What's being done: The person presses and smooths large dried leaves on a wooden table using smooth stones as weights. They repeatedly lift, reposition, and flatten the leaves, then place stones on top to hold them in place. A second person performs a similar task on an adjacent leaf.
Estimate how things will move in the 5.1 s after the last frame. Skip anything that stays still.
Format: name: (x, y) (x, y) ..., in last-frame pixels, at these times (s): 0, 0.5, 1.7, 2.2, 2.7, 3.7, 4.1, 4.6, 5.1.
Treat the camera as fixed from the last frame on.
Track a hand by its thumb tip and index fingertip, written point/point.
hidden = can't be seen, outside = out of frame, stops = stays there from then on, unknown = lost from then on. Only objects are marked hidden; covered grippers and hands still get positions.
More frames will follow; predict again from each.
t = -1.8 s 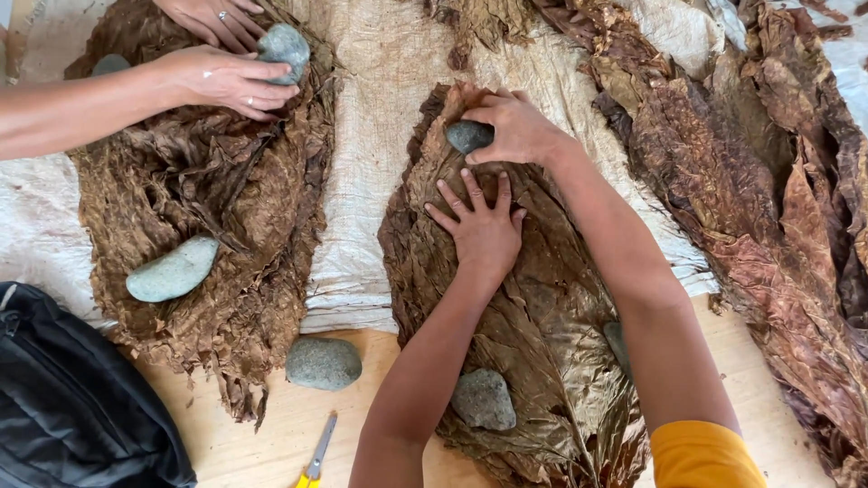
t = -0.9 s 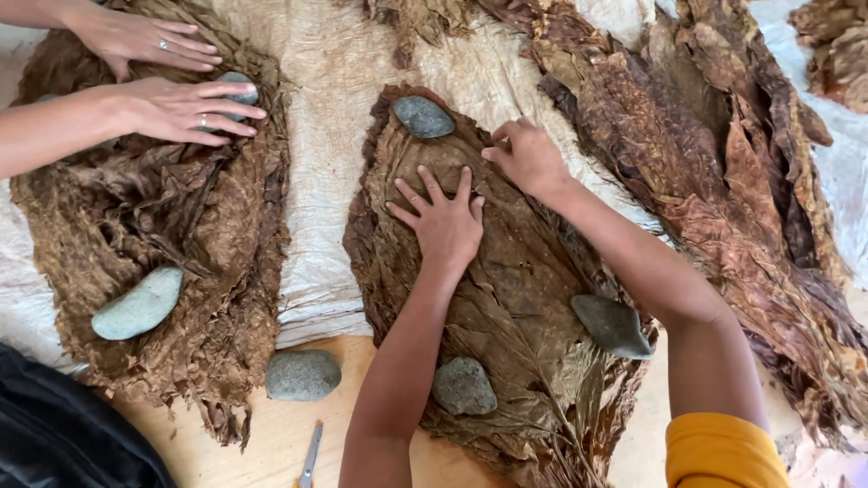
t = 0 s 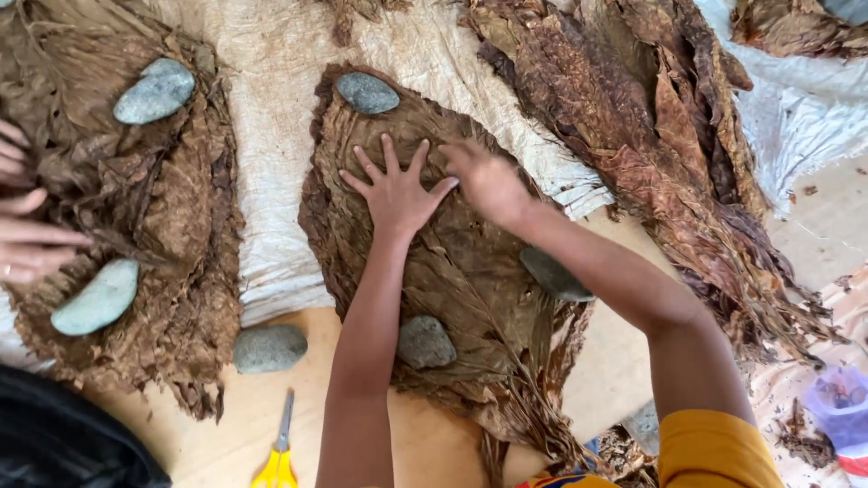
large dried brown leaf: (448, 251) (433, 251) (430, 267) (432, 250) (434, 250) (430, 258) (436, 267) (440, 271) (431, 279)
left hand: (455, 180)/(425, 144) (274, 189)/(277, 170) (310, 259)/(299, 249) (329, 202)/(317, 210) (309, 174)/(301, 177) (350, 303)/(345, 280) (339, 288)/(326, 266) (370, 326)/(339, 286) (373, 356)/(367, 331)
right hand: (442, 169)/(442, 151) (415, 243)/(424, 182) (385, 266)/(390, 214) (358, 270)/(357, 215) (365, 271)/(358, 216) (364, 272)/(360, 217) (405, 316)/(384, 266) (414, 296)/(394, 264) (414, 296)/(396, 266)

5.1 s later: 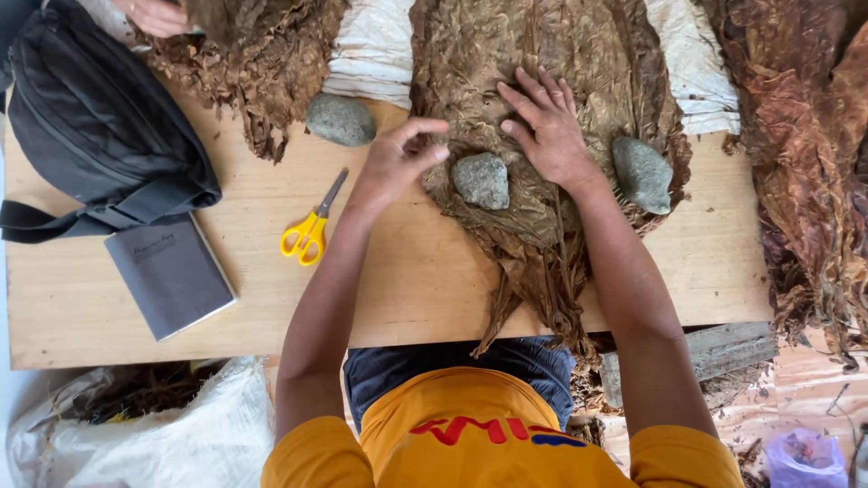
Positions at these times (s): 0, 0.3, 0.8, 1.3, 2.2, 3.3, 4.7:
large dried brown leaf: (532, 106) (534, 110) (541, 120) (542, 96) (545, 89) (542, 89) (549, 100)
left hand: (445, 154)/(446, 131) (437, 196)/(444, 169) (447, 203)/(447, 175) (433, 194)/(436, 161) (424, 67)/(425, 57) (520, 61)/(486, 28) outside
right hand: (502, 125)/(498, 84) (504, 125)/(502, 85) (502, 125)/(503, 86) (490, 144)/(477, 107) (486, 150)/(479, 110) (481, 150)/(487, 101) (462, 91)/(476, 39)

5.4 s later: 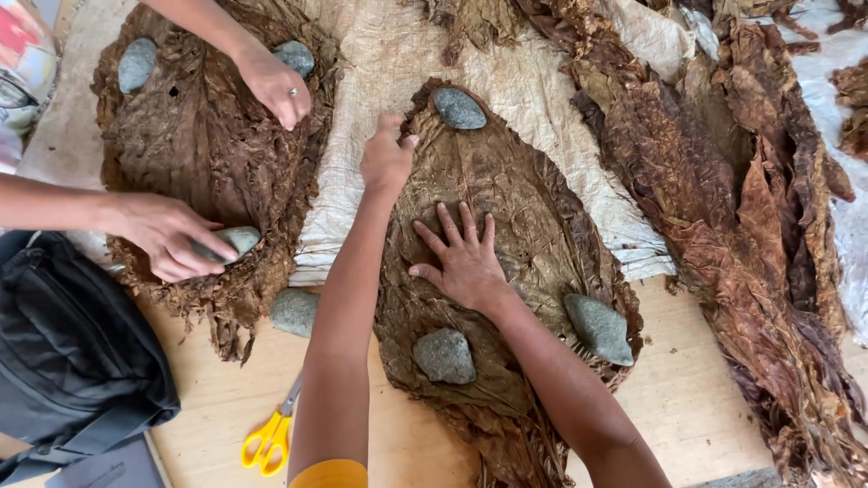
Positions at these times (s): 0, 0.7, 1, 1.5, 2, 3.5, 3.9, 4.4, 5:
left hand: (417, 140)/(403, 127) (408, 126)/(412, 110) (418, 133)/(407, 112) (414, 132)/(411, 118) (382, 208)/(382, 196) (363, 289)/(363, 254) (393, 309)/(396, 283) (399, 336)/(394, 302) (380, 326)/(372, 293)

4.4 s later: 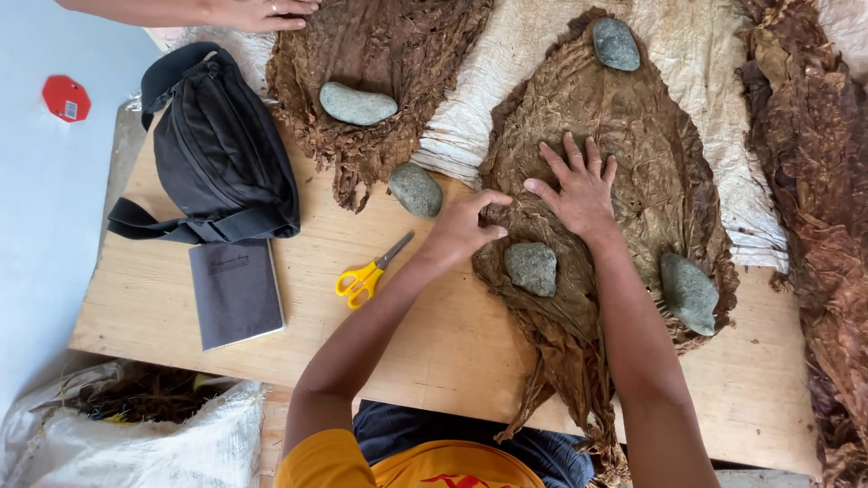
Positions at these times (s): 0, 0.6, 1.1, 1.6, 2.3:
left hand: (507, 230)/(511, 199) (494, 215)/(491, 186) (490, 180)/(497, 166) (571, 156)/(553, 125) (568, 167)/(553, 128)
right hand: (523, 185)/(540, 148) (523, 185)/(543, 147) (518, 194)/(545, 146) (585, 157)/(617, 117) (607, 163)/(659, 143)

